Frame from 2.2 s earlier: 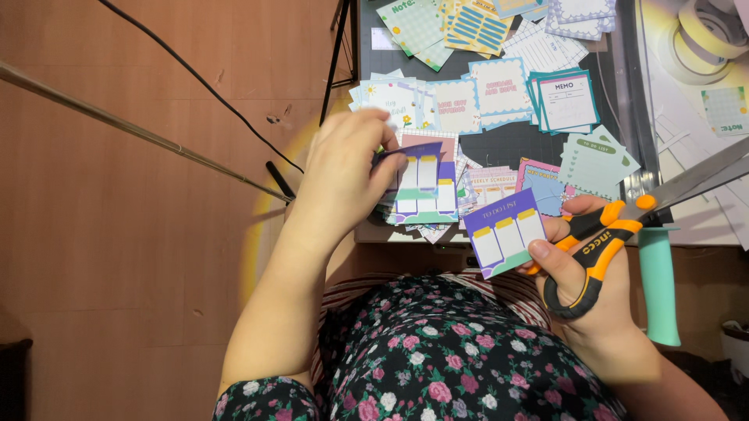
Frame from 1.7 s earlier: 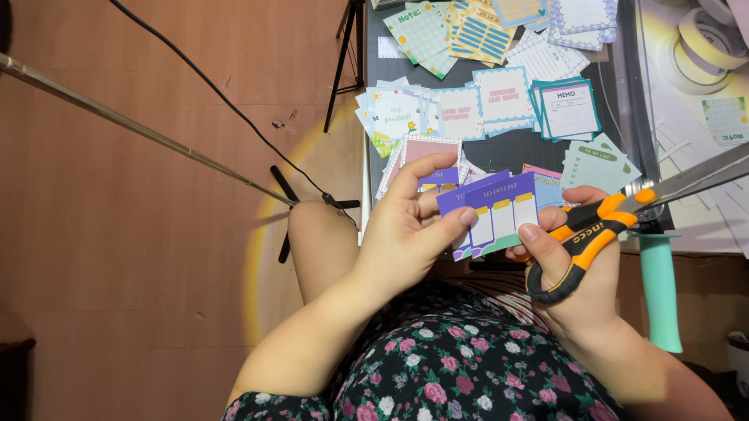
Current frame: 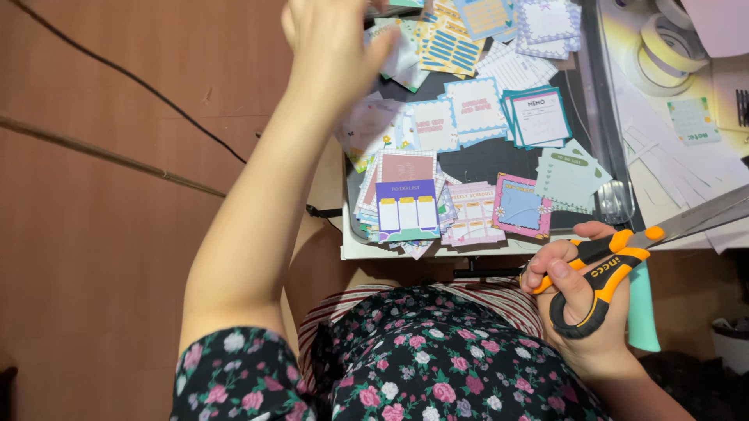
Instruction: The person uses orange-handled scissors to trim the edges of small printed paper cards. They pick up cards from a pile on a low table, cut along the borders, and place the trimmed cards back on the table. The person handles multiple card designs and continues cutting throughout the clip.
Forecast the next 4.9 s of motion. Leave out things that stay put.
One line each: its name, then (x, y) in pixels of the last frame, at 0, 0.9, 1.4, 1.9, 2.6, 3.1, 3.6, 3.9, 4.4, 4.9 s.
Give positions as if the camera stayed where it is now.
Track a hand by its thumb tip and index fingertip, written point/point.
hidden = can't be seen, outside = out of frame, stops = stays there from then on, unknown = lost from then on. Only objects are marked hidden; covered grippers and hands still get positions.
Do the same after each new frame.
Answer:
orange-handled scissors: (652, 234) (615, 223) (645, 238) (639, 237) (616, 237) (621, 225) (599, 212) (623, 208) stops
purple to-do list card: (407, 210) (393, 197) hidden hidden hidden hidden hidden hidden hidden hidden
dusty pink card with white border: (407, 168) (407, 168) (407, 168) (407, 168) (406, 193) (441, 241) (472, 251) (497, 240) (500, 239) (504, 238)
dusty pink card with white border: (370, 193) (370, 193) (370, 193) (370, 193) (370, 193) (370, 193) (370, 193) (409, 194) (415, 199) (414, 175)
left hand: (398, 61)/(380, 35) (379, 202)/(368, 197) unknown
right hand: (554, 261)/(580, 231) (530, 259)/(550, 226) (554, 267)/(577, 238) (550, 270)/(572, 239) (535, 274)/(554, 241) (527, 261)/(551, 229) (503, 257)/(535, 221) (524, 250)/(557, 219) stops

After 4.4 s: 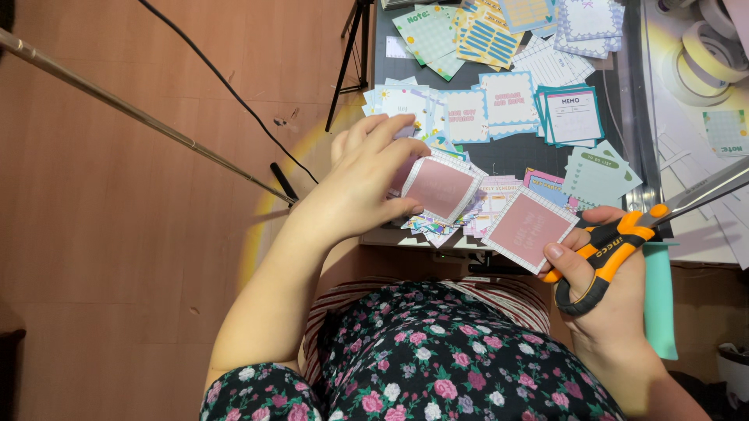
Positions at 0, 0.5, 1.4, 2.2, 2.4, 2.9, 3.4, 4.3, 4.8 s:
orange-handled scissors: (658, 212) (660, 210) (686, 204) (655, 202) (689, 211) (712, 230) (707, 225) (727, 251) (727, 246)
dusty pink card with white border: (530, 229) (532, 229) (573, 261) (541, 245) (561, 237) (569, 239) (567, 241) (603, 236) (586, 238)
dusty pink card with white border: (441, 187) (447, 160) (534, 246) (516, 261) (536, 245) (536, 235) (535, 243) (567, 225) (546, 236)
left hand: (416, 210)/(423, 156) (415, 172)/(411, 163) (521, 233)/(550, 177) (527, 233)/(554, 182) (520, 248)/(541, 184) (521, 251)/(535, 197) (523, 231)/(544, 203) (548, 267)/(575, 242) (451, 179)/(440, 137)
right hand: (552, 246)/(587, 218) (554, 246)/(588, 218) (622, 230)/(609, 213) (551, 257)/(588, 215) (568, 252)/(610, 214) (572, 252)/(629, 223) (572, 253)/(627, 223) (586, 249)/(646, 233) (591, 248)/(644, 231)

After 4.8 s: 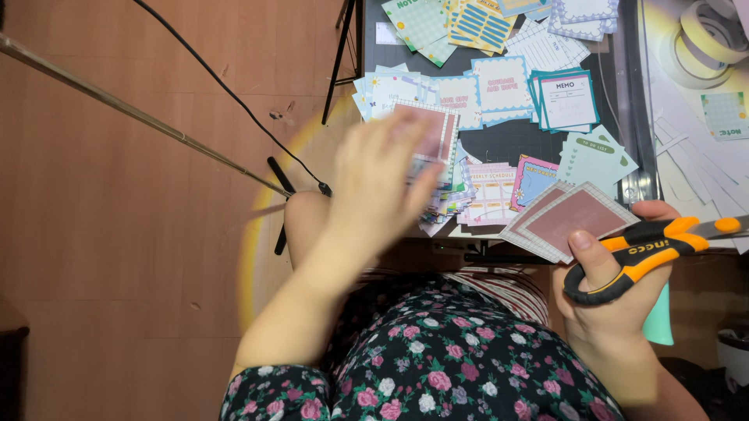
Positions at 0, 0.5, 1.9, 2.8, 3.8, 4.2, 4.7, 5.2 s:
orange-handled scissors: (721, 226) (716, 221) (706, 217) (691, 204) (571, 113) (561, 124) (572, 126) (724, 190)
dusty pink card with white border: (580, 222) (575, 220) (570, 215) (556, 209) (456, 140) (450, 157) (452, 149) (356, 37)
dusty pink card with white border: (538, 220) (533, 216) (529, 212) (517, 201) hidden hidden hidden hidden
dusty pink card with white border: (424, 132) (415, 140) (455, 175) (461, 162) (440, 127) hidden hidden hidden
left hand: (443, 165)/(431, 122) (413, 161)/(386, 120) (419, 174)/(413, 169) (430, 158)/(428, 153) (419, 174)/(421, 111) (432, 181)/(421, 108) (425, 162)/(425, 103) (338, 44)/(326, 6)
right hand: (585, 232)/(638, 213) (576, 231)/(635, 213) (573, 225)/(624, 209) (562, 219)/(609, 200) (471, 148)/(520, 119) (459, 155)/(510, 123) (467, 160)/(520, 123) (611, 193)/(672, 169)

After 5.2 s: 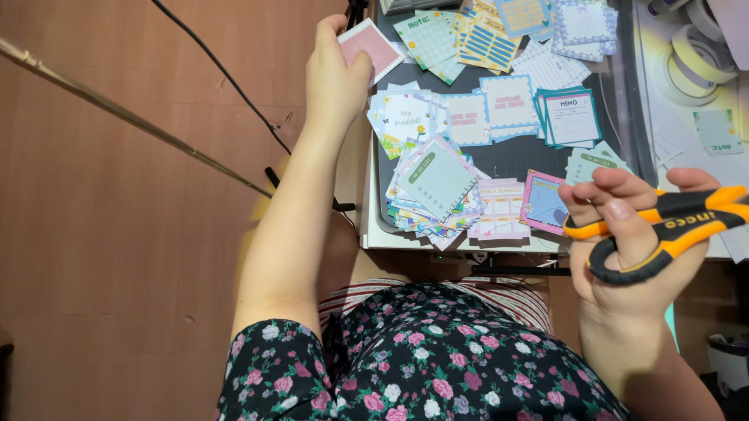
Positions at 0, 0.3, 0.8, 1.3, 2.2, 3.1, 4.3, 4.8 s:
orange-handled scissors: (723, 199) (733, 237) (725, 241) (734, 245) (730, 235) (724, 243) (620, 245) (691, 254)
dusty pink card with white border: (370, 51) (387, 50) (387, 57) (400, 53) (390, 51) stops
pale green to-do list card: (437, 179) (437, 179) (437, 179) (437, 179) (437, 179) (434, 175) (501, 271) (548, 249)
left hand: (353, 58)/(343, 23) (375, 55)/(371, 25) (376, 66)/(372, 34) (401, 48)/(394, 24) (436, 62)/(446, 8) (413, 195)/(416, 144) (504, 256)/(490, 257) (513, 249)/(520, 212)
right hand: (615, 201)/(673, 179) (641, 224)/(700, 198) (636, 230)/(691, 210) (640, 237)/(695, 217) (628, 234)/(681, 211) (599, 254)/(641, 230) (530, 293)/(548, 240) (580, 268)/(619, 238)

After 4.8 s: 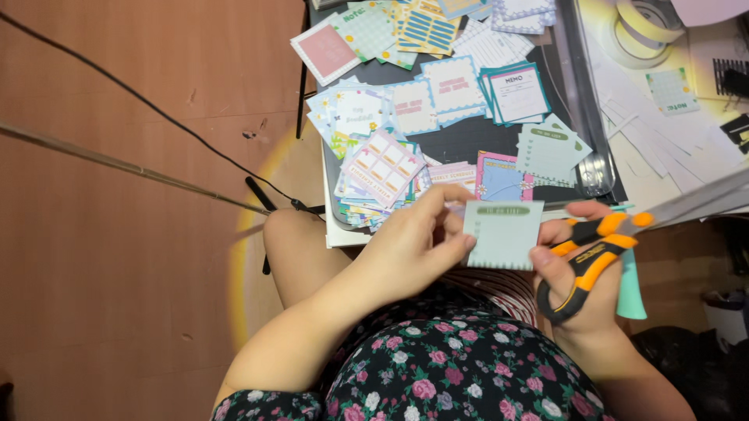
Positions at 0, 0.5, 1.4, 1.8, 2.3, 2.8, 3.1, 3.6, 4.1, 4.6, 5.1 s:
orange-handled scissors: (640, 221) (736, 245) (605, 167) (598, 169) (559, 191) (539, 182) (537, 181) (538, 183) (538, 182) (576, 172) (593, 178)
pale green to-do list card: (502, 235) (578, 143) (542, 149) stops
left hand: (468, 238)/(472, 200) (542, 144)/(554, 102) (511, 266)/(499, 268) (456, 223)/(464, 181) (472, 198)/(460, 178) (466, 217)/(460, 224) (469, 225)/(461, 172) (460, 211)/(453, 214) (473, 234)/(456, 174) (474, 207)/(468, 206) (474, 235)/(466, 226)
right hand: (539, 249)/(574, 213) (614, 245)/(654, 225) (535, 226)/(558, 185) (525, 218)/(556, 186) (496, 235)/(522, 196) (497, 233)/(513, 192) (498, 234)/(512, 188) (499, 235)/(511, 191) (499, 237)/(513, 188) (508, 228)/(528, 183) (519, 230)/(542, 193)

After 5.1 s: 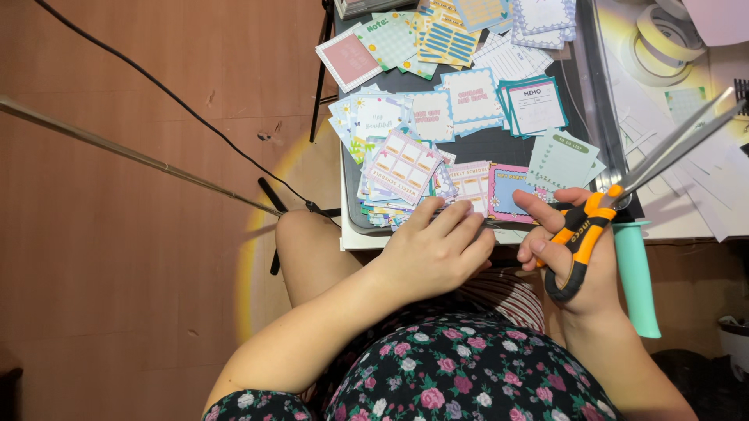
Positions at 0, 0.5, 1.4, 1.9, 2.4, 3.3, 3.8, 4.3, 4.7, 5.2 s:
orange-handled scissors: (613, 193) (650, 214) (602, 204) (531, 215) (509, 228) (523, 238) (520, 237) (539, 226) (542, 223) (546, 222)
stack of pink weekly schedule cards: (469, 187) (469, 187) (469, 187) (469, 187) (469, 187) (453, 201) (470, 194) stops
left hand: (492, 244)/(484, 235) (412, 199)/(366, 158) (405, 204)/(363, 152) (402, 204)/(364, 150) (400, 204)/(364, 149) (394, 205)/(369, 154) (389, 204)/(371, 154) (442, 206)/(446, 194) (472, 266)/(448, 253) (444, 214)/(441, 226)
right hand: (536, 241)/(561, 205) (551, 246)/(585, 212) (528, 247)/(558, 213) (488, 259)/(501, 218) (471, 271)/(478, 225) (486, 227)/(511, 215) (496, 224)/(513, 215) (497, 226)/(520, 210) (498, 225)/(524, 208) (499, 224)/(528, 205)

